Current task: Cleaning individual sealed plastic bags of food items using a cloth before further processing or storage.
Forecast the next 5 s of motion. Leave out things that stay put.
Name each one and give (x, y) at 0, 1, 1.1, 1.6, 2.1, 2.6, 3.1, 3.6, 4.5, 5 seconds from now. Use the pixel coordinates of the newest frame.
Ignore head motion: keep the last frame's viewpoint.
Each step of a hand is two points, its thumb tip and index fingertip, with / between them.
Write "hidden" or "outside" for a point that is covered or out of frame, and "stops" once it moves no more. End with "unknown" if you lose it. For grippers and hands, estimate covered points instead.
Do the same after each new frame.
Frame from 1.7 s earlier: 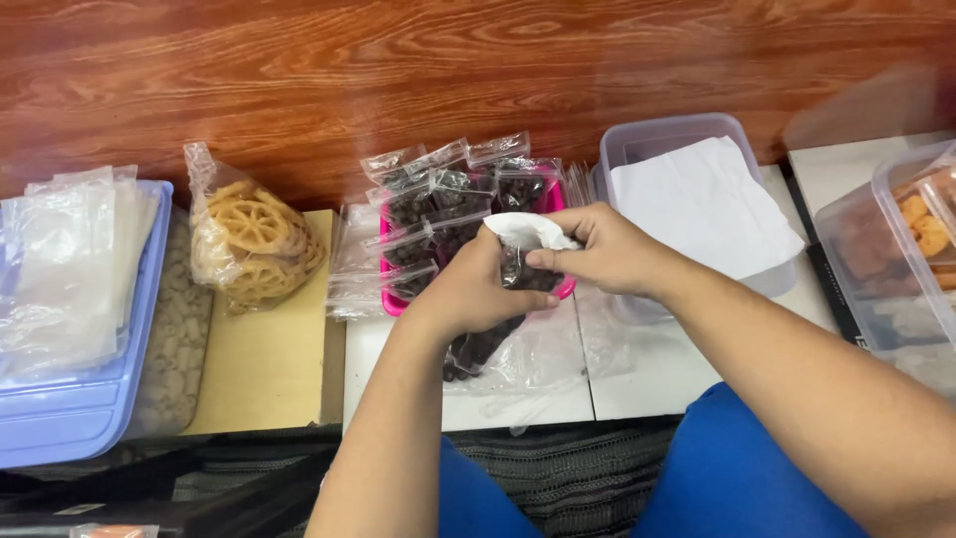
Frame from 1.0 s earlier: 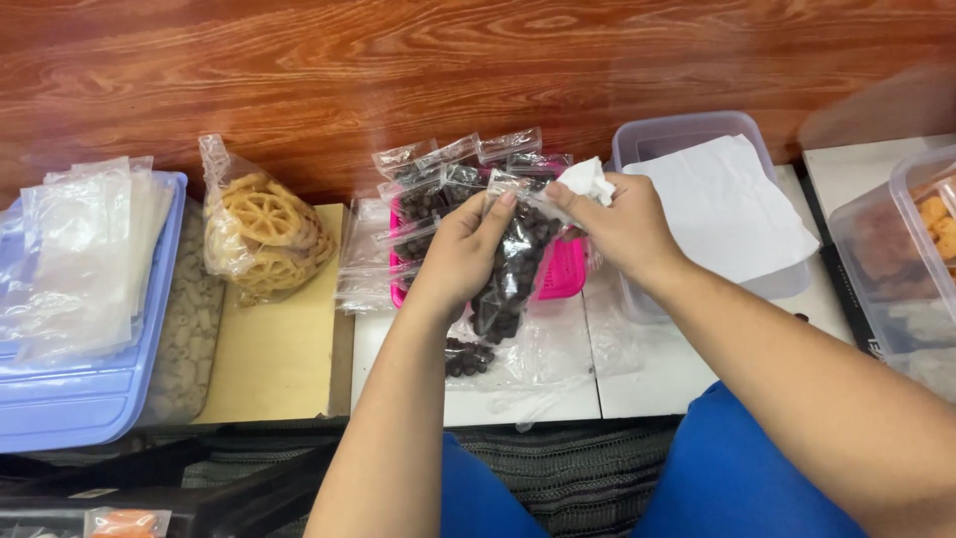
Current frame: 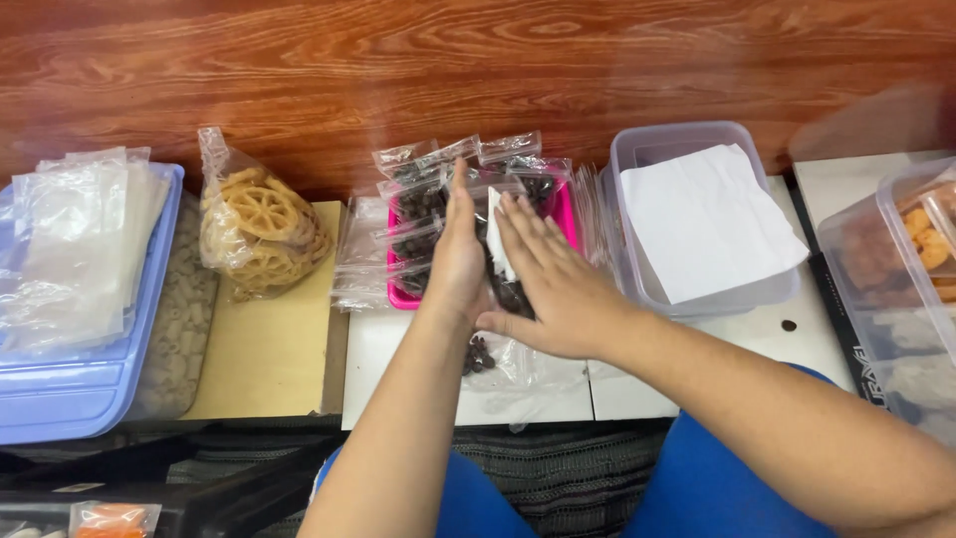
clear zip bag of dark brown snacks: (497, 257) (509, 231) (505, 240) (498, 250) (519, 295) (498, 243) (464, 232) (460, 243) (469, 236) (441, 239)
small white wiping cloth: (499, 236) (533, 223) (516, 243) (492, 254) (521, 204) (512, 229) (486, 232) (489, 256) (473, 269) (461, 280)
left hand: (456, 190)/(457, 159) (480, 180)/(442, 144) (480, 181)/(448, 154) (454, 170)/(515, 155) (479, 183)/(518, 187) (469, 171)/(493, 156) (397, 175)/(437, 147) (391, 175)/(456, 153) (411, 182)/(461, 166) (364, 191)/(415, 167)
right hand: (473, 330)/(493, 216) (500, 272)/(499, 235) (489, 287)/(487, 195) (472, 333)/(473, 220) (497, 251)/(510, 173) (484, 294)/(501, 208) (507, 270)/(470, 229) (459, 341)/(483, 236) (448, 377)/(465, 261) (484, 334)/(446, 272)

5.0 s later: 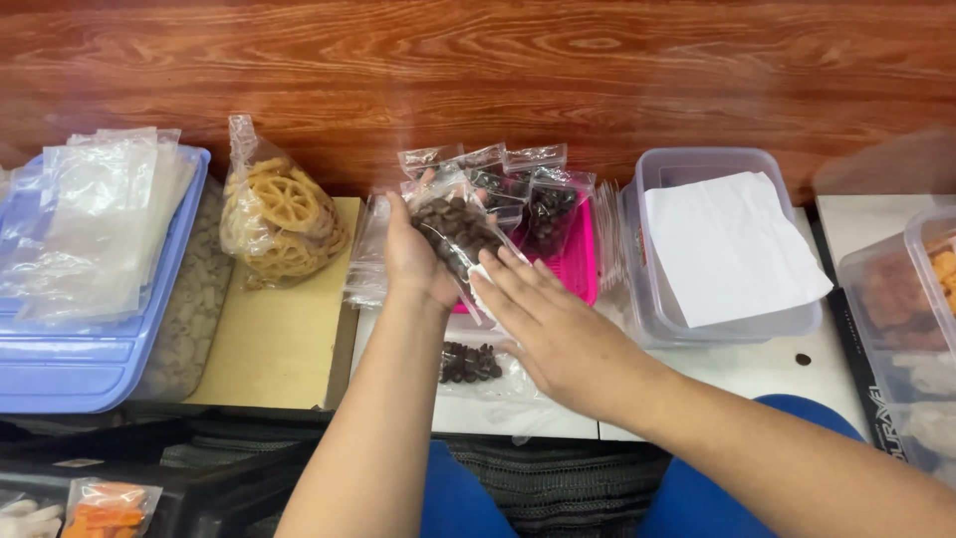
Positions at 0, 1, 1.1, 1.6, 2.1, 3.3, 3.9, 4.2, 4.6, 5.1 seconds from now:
clear zip bag of dark brown snacks: (462, 244) (516, 290) (531, 321) (511, 326) (497, 331) (515, 271) (517, 266) (517, 268) (524, 270) (527, 274)
small white wiping cloth: (482, 287) (518, 216) (522, 208) (537, 244) (548, 256) (554, 253) (560, 249) (571, 253) (575, 259) (588, 244)
left hand: (390, 190)/(442, 171) (485, 186)/(540, 194) (488, 203)/(537, 232) (495, 204)/(520, 194) (574, 281)/(514, 185) (538, 317)/(532, 201) (538, 313)/(532, 197) (532, 312)/(531, 201) (537, 314)/(536, 211) (533, 313)/(534, 211)
right hand: (501, 343)/(469, 277) (479, 345)/(493, 222) (503, 291)/(519, 192) (532, 264)/(511, 220) (529, 279)/(515, 242) (557, 243)/(531, 236) (551, 253)/(536, 227) (551, 262)/(538, 239) (562, 269)/(547, 241) (561, 254)/(559, 237)

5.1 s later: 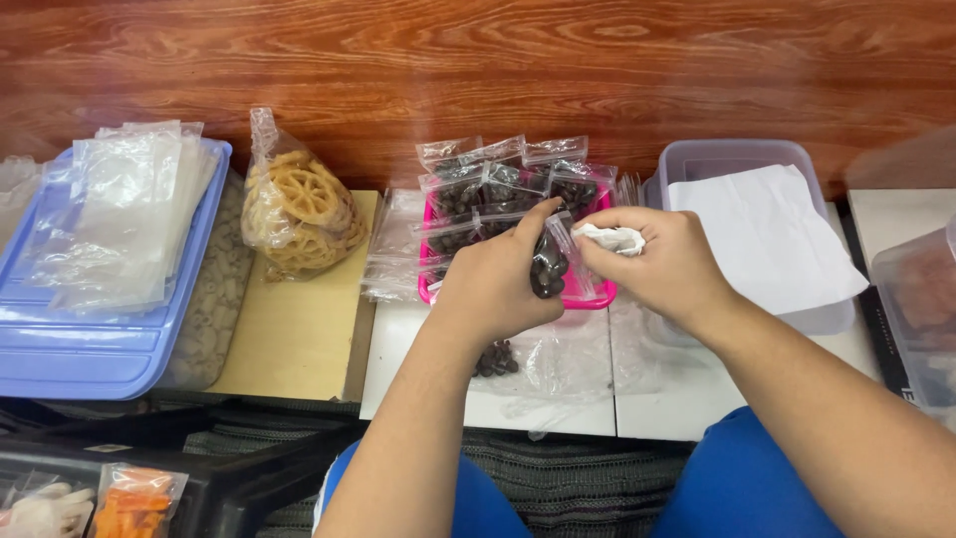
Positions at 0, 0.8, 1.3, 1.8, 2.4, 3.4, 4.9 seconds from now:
clear zip bag of dark brown snacks: (547, 269) (546, 266) (548, 267) (544, 265) (537, 264) (522, 263) (552, 287)
small white wiping cloth: (609, 239) (604, 246) (605, 237) (605, 233) (598, 242) (583, 252) (569, 231)
left hand: (553, 309)/(554, 205) (541, 300)/(538, 208) (545, 300)/(546, 212) (540, 299)/(543, 207) (559, 304)/(539, 210) (558, 300)/(519, 200) (544, 195)/(559, 177)
right hand: (582, 249)/(580, 231) (583, 251)/(579, 235) (595, 250)/(577, 230) (574, 249)/(561, 222) (579, 254)/(554, 228) (564, 273)/(548, 226) (554, 245)/(550, 200)

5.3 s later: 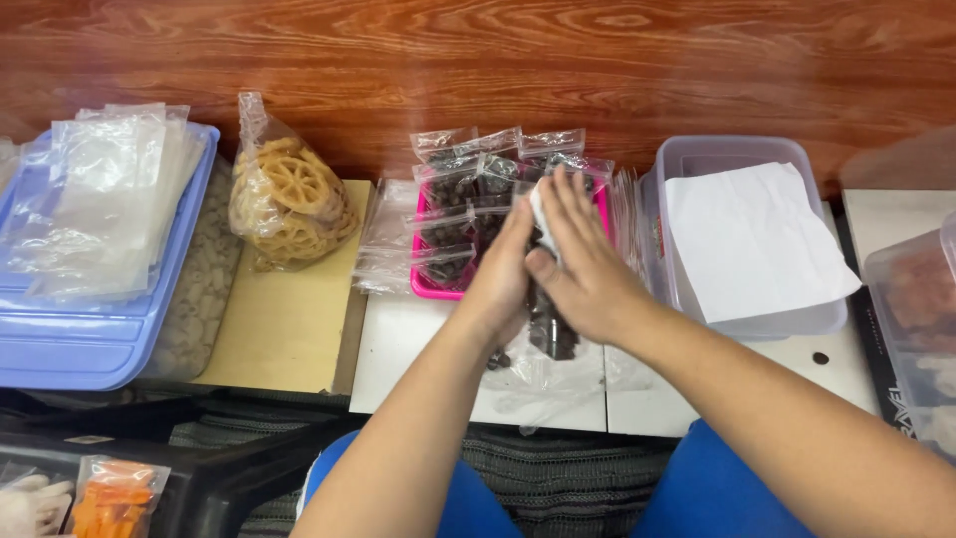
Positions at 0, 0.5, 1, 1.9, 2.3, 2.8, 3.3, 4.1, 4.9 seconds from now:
clear zip bag of dark brown snacks: (545, 287) (533, 250) (518, 250) (542, 270) (539, 272) (505, 233) (505, 243) (523, 234) (502, 263)
small white wiping cloth: (541, 217) (542, 228) (522, 228) (569, 196) (550, 198) (520, 235) (517, 230) (531, 175) (503, 232)
left hand: (531, 200)/(551, 179) (503, 167)/(512, 156) (478, 178)/(512, 169) (499, 196)/(528, 193) (502, 179)/(535, 164) (442, 179)/(475, 160) (451, 176)/(481, 161) (483, 165)/(527, 151) (454, 192)/(499, 178)
right hand: (523, 254)/(539, 181) (513, 289)/(545, 188) (508, 295)/(521, 197) (508, 288)/(515, 196) (544, 229)/(535, 175) (491, 337)/(486, 242) (492, 328)/(485, 241) (491, 250)/(497, 176) (476, 320)/(478, 234)

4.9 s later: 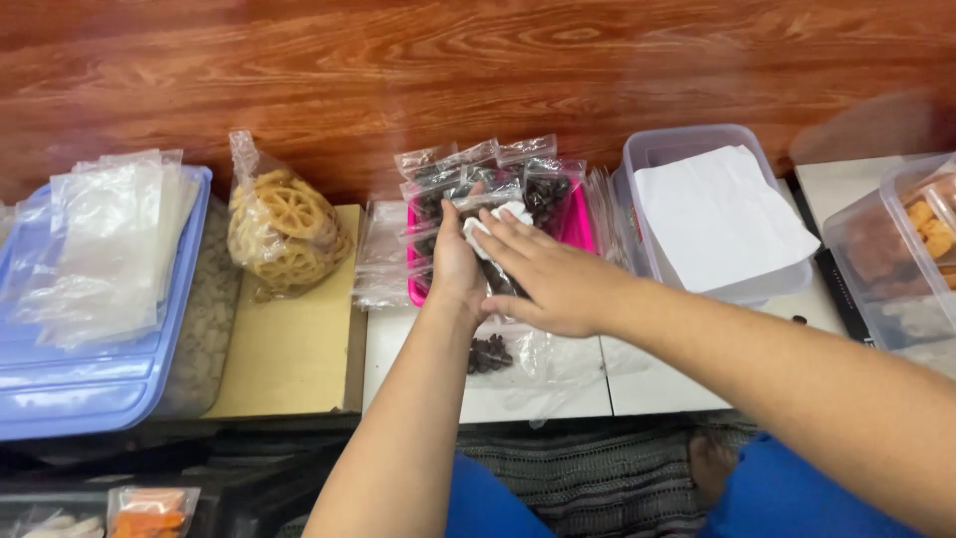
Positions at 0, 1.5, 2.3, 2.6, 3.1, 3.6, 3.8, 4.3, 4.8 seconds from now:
clear zip bag of dark brown snacks: (496, 262) (518, 276) (479, 265) (474, 252) (485, 272) (482, 296) (470, 289) (465, 286) (445, 270)
small white wiping cloth: (494, 227) (514, 220) (459, 219) (419, 195) (468, 231) (478, 248) (474, 282) (477, 293) (458, 289)
left hand: (445, 200)/(483, 184) (460, 211)/(505, 202) (407, 206)/(455, 189) (409, 211)/(456, 194) (407, 229)/(443, 206) (420, 259)/(459, 251) (403, 263)/(458, 248) (403, 266)/(479, 251) (390, 266)/(463, 245)
right hand: (480, 309)/(472, 233) (497, 303)/(488, 222) (428, 315)/(435, 228) (378, 254)/(410, 197) (459, 311)/(448, 233) (469, 335)/(454, 253) (488, 409)/(451, 300) (496, 365)/(462, 319) (475, 326)/(438, 309)

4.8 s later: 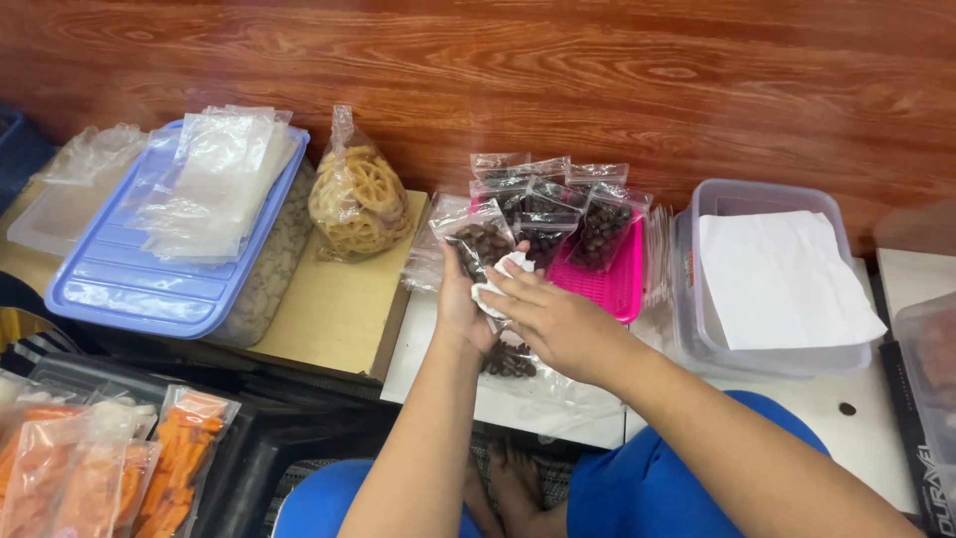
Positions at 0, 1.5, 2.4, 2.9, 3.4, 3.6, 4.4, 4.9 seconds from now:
clear zip bag of dark brown snacks: (490, 266) (526, 257) (540, 263) (538, 279) (528, 301) (533, 301) (552, 352) (554, 347)
small white wiping cloth: (500, 284) (560, 286) (557, 297) (555, 316) (541, 316) (546, 330) (563, 328) (557, 336)
left hand: (441, 251)/(512, 247) (533, 230)/(517, 222) (491, 222)/(542, 226) (493, 239)/(551, 245) (486, 258)/(531, 259) (486, 262)/(528, 266) (520, 302)/(554, 307) (528, 314)/(568, 312)
right hand: (508, 322)/(478, 298) (559, 313)/(549, 279) (536, 346)/(552, 285) (534, 361)/(545, 303) (511, 366)/(535, 305) (502, 386)/(534, 322) (535, 374)/(550, 321) (514, 397)/(531, 335)

